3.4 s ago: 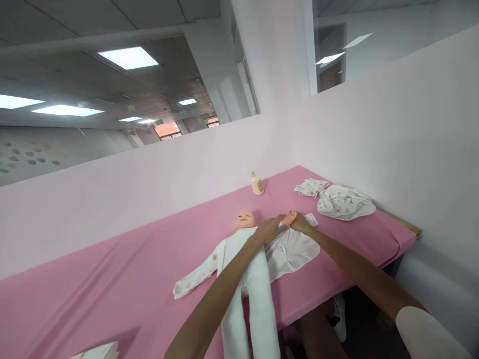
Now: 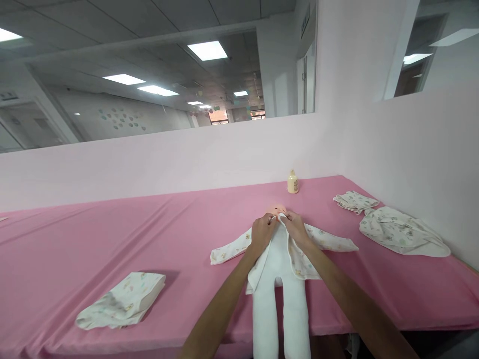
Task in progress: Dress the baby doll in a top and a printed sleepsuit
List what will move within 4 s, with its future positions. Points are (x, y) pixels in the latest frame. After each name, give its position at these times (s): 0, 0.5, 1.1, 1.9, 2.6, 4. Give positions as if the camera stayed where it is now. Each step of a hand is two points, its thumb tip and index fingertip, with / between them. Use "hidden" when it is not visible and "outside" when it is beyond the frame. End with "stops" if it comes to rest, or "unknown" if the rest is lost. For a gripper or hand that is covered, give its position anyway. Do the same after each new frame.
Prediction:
left hand: (274, 218)/(275, 219) (276, 221)/(277, 224) (276, 223)/(277, 228) (278, 222)/(280, 231) (273, 223)/(275, 230) (274, 225)/(271, 230)
right hand: (281, 215)/(281, 220) (281, 219)/(276, 219) (281, 222)/(276, 222) (280, 226)/(274, 226) (280, 227)/(274, 227) (277, 230)/(273, 227)

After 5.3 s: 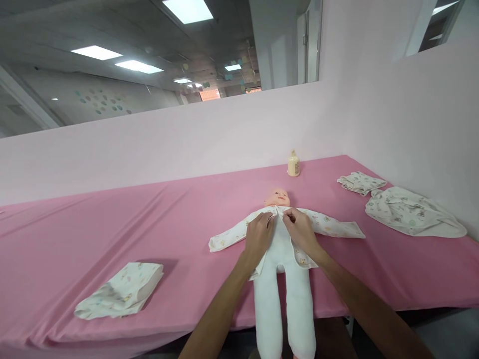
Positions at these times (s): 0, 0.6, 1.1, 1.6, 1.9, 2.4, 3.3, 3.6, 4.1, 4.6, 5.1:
left hand: (271, 217)/(275, 218) (271, 225)/(277, 224) (272, 223)/(279, 224) (273, 221)/(278, 228) (272, 218)/(275, 227) (272, 218)/(277, 224) (277, 226)/(278, 228) (274, 225)/(277, 230) (275, 219)/(274, 228) (275, 218)/(274, 226) (273, 223)/(277, 226)
right hand: (286, 217)/(281, 219) (281, 218)/(277, 220) (280, 219)/(274, 220) (280, 219)/(276, 218) (280, 220)/(275, 218) (280, 220)/(277, 219) (284, 221)/(277, 215) (282, 220)/(277, 215) (286, 226)/(286, 231) (286, 226)/(285, 230) (286, 225)/(283, 224)

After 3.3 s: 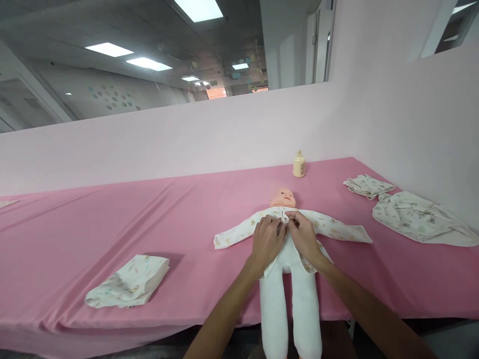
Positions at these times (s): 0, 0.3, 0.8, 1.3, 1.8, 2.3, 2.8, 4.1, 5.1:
left hand: (283, 225)/(284, 227) (280, 224)/(283, 230) (282, 219)/(280, 227) (282, 218)/(280, 225) (279, 223)/(283, 225) (280, 225)/(286, 228) (282, 228)/(289, 228) (276, 251)/(282, 248) (284, 250)/(292, 245)
right hand: (290, 221)/(283, 214) (288, 220)/(284, 214) (292, 226)/(291, 231) (292, 226)/(291, 229) (292, 225)/(289, 224) (290, 228)/(285, 228) (289, 230)/(281, 228) (299, 248)/(295, 254) (303, 249)/(299, 250)

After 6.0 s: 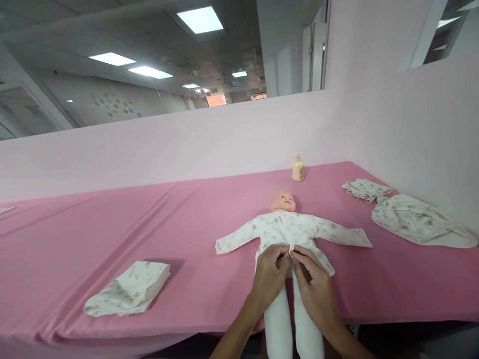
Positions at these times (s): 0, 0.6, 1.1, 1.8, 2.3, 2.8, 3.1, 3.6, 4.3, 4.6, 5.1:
white printed long-sleeved baby top: (287, 233) (287, 232) (289, 232) (285, 229) (283, 223) (288, 222) (289, 220) (287, 218) (287, 223) stops
left hand: (288, 253)/(295, 255) (288, 247)/(290, 259) (288, 252)/(289, 260) (254, 235)/(256, 237) (260, 221)/(259, 222) (261, 253)/(262, 258) (264, 257)/(258, 269) (258, 251)/(263, 242) (256, 250)/(257, 254) (249, 244)/(249, 248) (146, 285)/(144, 295)
right hand: (298, 261)/(289, 253) (296, 262)/(289, 247) (295, 274)/(291, 255) (310, 230)/(305, 234) (300, 213)/(298, 216) (313, 241)/(313, 246) (313, 237)/(313, 241) (313, 242)/(313, 245) (388, 219)/(383, 216) stops

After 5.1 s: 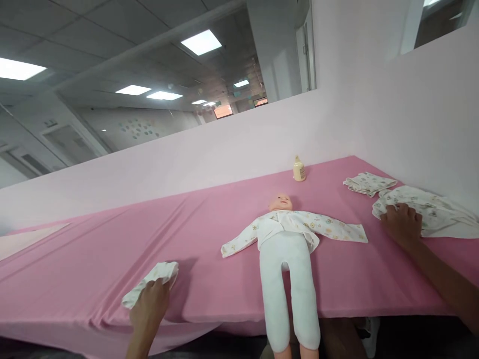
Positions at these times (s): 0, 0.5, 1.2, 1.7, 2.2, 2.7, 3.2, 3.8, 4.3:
right hand: (387, 212)/(385, 210) (269, 274)/(259, 250) (278, 258)/(279, 255) (263, 325)/(260, 258) (302, 303)/(279, 299) (382, 225)/(354, 205) (387, 224)/(359, 219) unknown

